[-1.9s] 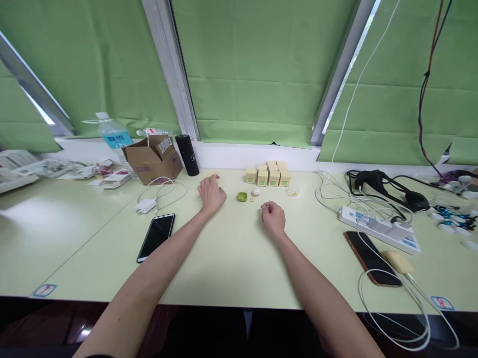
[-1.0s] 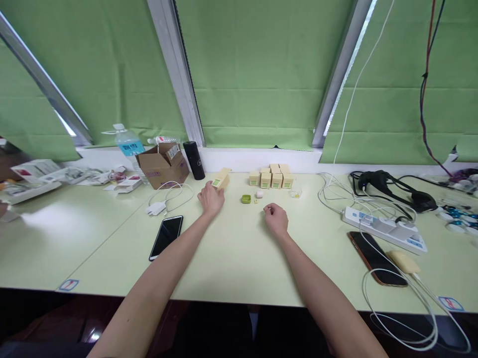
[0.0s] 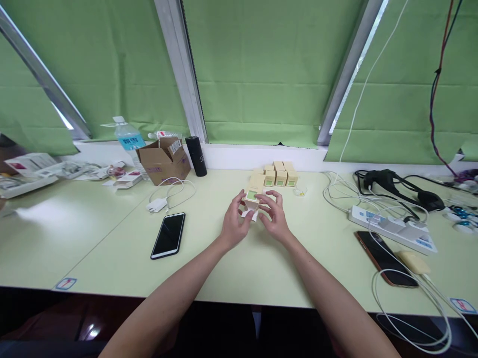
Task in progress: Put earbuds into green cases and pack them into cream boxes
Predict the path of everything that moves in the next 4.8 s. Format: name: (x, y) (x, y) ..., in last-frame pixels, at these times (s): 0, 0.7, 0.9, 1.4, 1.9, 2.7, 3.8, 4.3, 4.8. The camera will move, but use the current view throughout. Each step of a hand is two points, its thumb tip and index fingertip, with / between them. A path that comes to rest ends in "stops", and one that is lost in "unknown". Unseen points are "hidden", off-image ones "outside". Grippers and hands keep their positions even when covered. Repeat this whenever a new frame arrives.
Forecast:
cream cardboard box: (253, 196) (254, 194) (253, 196) (257, 201) (252, 195) (252, 195) (251, 194) (228, 191) (229, 198)
left hand: (252, 212)/(246, 195) (250, 209)/(249, 201) (249, 208)/(249, 200) (254, 221)/(252, 195) (248, 206)/(246, 198) (250, 207)/(245, 200) (247, 207)/(243, 198) (231, 200)/(223, 188) (230, 208)/(222, 191)
right hand: (257, 213)/(256, 198) (257, 209)/(257, 202) (257, 208)/(257, 201) (261, 207)/(261, 198) (259, 210)/(256, 201) (255, 209)/(253, 202) (254, 208)/(253, 202) (259, 212)/(254, 211) (261, 217)/(257, 216)

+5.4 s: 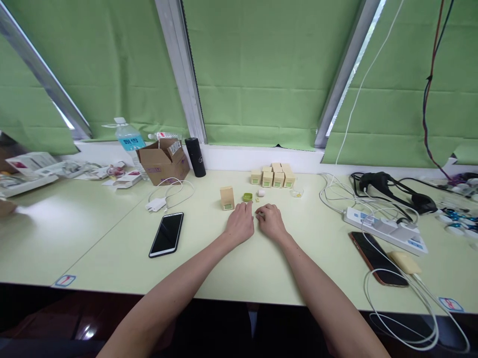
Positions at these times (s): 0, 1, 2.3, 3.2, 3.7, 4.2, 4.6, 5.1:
green case: (247, 197) (249, 205) (250, 206) (254, 211) (254, 213) (251, 205) (257, 205) (257, 209)
small gold ring chain: (257, 199) hidden (262, 205) hidden hidden hidden hidden (250, 209)
left hand: (251, 218)/(255, 205) (245, 213)/(246, 213) (248, 213)/(249, 201) (254, 216)/(256, 205) (254, 217)/(257, 207) (250, 211)/(250, 198) (247, 207)/(248, 203) (253, 211)/(252, 212)
right hand: (260, 216)/(256, 214) (255, 212)/(254, 202) (263, 206)/(261, 203) (261, 210)/(254, 211) (261, 212)/(254, 215) (260, 213)/(260, 199) (257, 213)/(263, 197) (253, 218)/(260, 205)

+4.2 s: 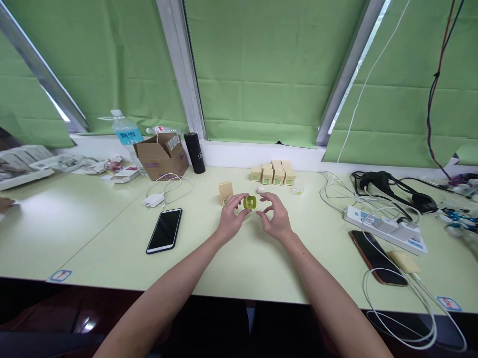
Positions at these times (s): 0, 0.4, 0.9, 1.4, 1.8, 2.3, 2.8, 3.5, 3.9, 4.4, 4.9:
white earbud pod: (261, 190) (261, 190) (261, 190) (261, 190) (261, 190) (261, 190) (261, 190) (261, 190) (261, 190) (268, 184) (261, 203)
left hand: (249, 208)/(249, 196) (247, 204)/(247, 200) (252, 209)/(251, 209) (250, 204)/(246, 209) (249, 211)/(245, 197) (253, 211)/(254, 199) (253, 211)/(253, 199) (251, 209)/(248, 197) (252, 212)/(242, 203) (249, 207)/(244, 196) (250, 209)/(249, 194)
right hand: (259, 210)/(259, 196) (257, 210)/(262, 194) (252, 215)/(260, 202) (252, 214)/(260, 201) (256, 211)/(258, 199) (258, 211)/(250, 206) (257, 211)/(247, 206) (258, 212)/(258, 194) (267, 199)/(266, 185) (266, 184)/(268, 182) (259, 200)/(258, 200)

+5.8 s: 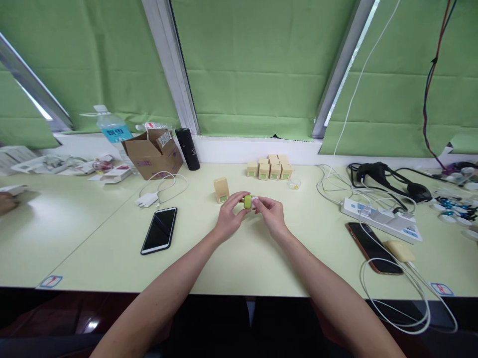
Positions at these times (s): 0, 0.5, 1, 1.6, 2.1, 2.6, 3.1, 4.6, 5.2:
green case: (247, 202) (248, 202) (245, 202) (246, 202) (246, 203) (244, 203) (248, 202) (238, 191) (248, 197)
white earbud pod: (254, 203) (253, 202) (248, 203) (248, 204) (249, 205) (246, 203) (250, 202) (242, 194) (251, 199)
clear case lid with yellow spot: (294, 184) (294, 184) (294, 184) (294, 184) (294, 184) (294, 184) (294, 184) (257, 198) (255, 201)
left hand: (250, 208)/(251, 195) (251, 208)/(251, 193) (248, 204)/(254, 195) (252, 205)/(256, 197) (253, 209)/(257, 199) (250, 205)/(254, 202) (245, 201)/(253, 197) (241, 197)/(239, 184) (248, 203)/(248, 191)
right hand: (253, 198)/(250, 200) (253, 199)/(248, 201) (250, 209)/(245, 196) (251, 208)/(245, 199) (252, 209)/(247, 193) (251, 209)/(247, 194) (253, 207)/(251, 192) (259, 206)/(266, 196) (253, 209)/(260, 195)

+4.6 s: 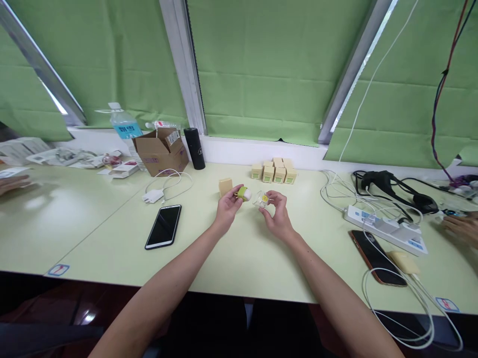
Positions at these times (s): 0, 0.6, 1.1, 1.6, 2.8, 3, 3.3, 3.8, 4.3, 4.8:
cream cardboard box: (226, 187) (226, 187) (226, 187) (226, 187) (231, 191) (234, 195) (239, 200) (255, 208) (255, 209) (254, 211)
green case: (242, 192) (251, 199) (259, 197) (255, 198) (270, 202) (269, 202) (270, 202) (271, 200) (272, 199) (256, 202)
white earbud pod: (247, 195) (255, 201) hidden hidden hidden hidden hidden hidden hidden hidden
left hand: (244, 198)/(243, 185) (252, 204)/(252, 192) (252, 206)/(246, 194) (257, 207)/(249, 198) (223, 201)/(217, 185) unknown
right hand: (262, 208)/(269, 198) (256, 211)/(263, 197) (259, 207)/(266, 191) (255, 211)/(261, 193) (270, 209)/(273, 202) (269, 210)/(273, 201) (270, 208)/(274, 197) (269, 208)/(264, 204) (270, 202)/(272, 195) (255, 210)/(255, 197)

